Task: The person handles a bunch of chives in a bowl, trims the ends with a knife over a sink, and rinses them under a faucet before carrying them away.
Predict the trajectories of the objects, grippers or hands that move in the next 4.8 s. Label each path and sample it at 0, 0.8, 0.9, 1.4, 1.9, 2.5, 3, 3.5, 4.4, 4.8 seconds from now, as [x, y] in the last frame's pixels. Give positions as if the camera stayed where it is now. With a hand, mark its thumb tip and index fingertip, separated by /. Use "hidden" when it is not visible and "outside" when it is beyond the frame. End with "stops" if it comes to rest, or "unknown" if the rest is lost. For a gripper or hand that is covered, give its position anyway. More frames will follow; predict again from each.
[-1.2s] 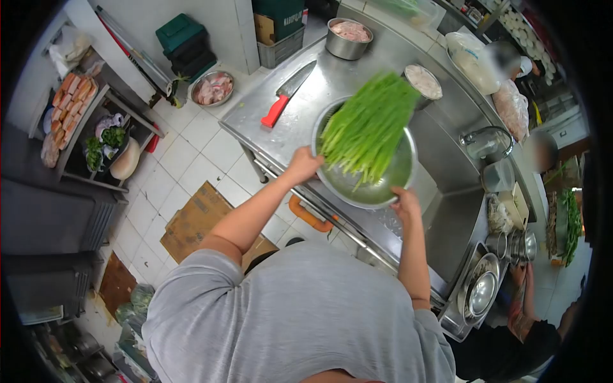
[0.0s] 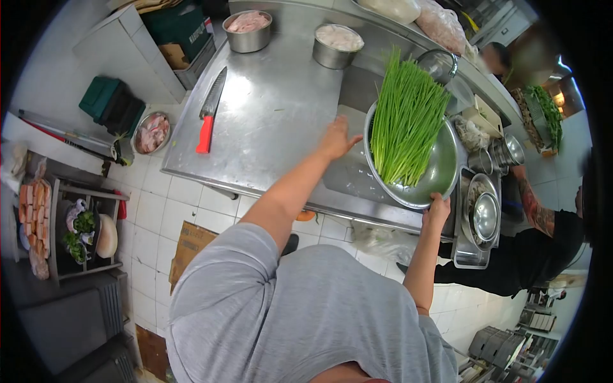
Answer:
large steel bowl: [412, 153] [396, 149] [394, 155] [392, 148] [359, 160] hidden hidden hidden [385, 129] [406, 143]
bunch of green chives: [406, 123] [396, 125] [391, 124] [384, 126] [353, 133] hidden hidden hidden [387, 106] [403, 122]
red-handled knife: [211, 108] [213, 104] [211, 107] [171, 186] outside hidden hidden hidden hidden hidden
left hand: [356, 135]/[343, 116] [208, 124]/[197, 136] [214, 138]/[202, 142] [191, 236]/[179, 244] outside outside outside outside [141, 359]/[134, 358] [154, 256]/[144, 247]
right hand: [434, 193]/[439, 186] [413, 186]/[417, 180] [413, 188]/[417, 181] [411, 187]/[412, 183] [354, 188]/[358, 180] [259, 236]/[266, 226] [241, 240]/[248, 232] [242, 240]/[250, 233] [396, 172]/[400, 169] [420, 180]/[424, 173]

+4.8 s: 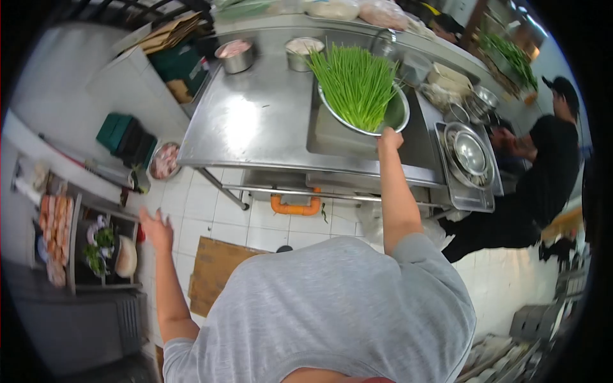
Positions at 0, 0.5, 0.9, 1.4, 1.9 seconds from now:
large steel bowl: [365, 102] [368, 123] [423, 243] [445, 346] [456, 362]
bunch of green chives: [356, 86] [363, 105] [431, 223] [460, 330] [469, 350]
left hand: [167, 219]/[159, 210] [321, 128]/[317, 128] [347, 173]/[352, 155] [333, 160]/[326, 159] [409, 75]/[404, 72]
right hand: [387, 128]/[390, 124] [392, 168]/[394, 162] [417, 285]/[423, 283] [425, 364]/[427, 364] [436, 380]/[438, 380]

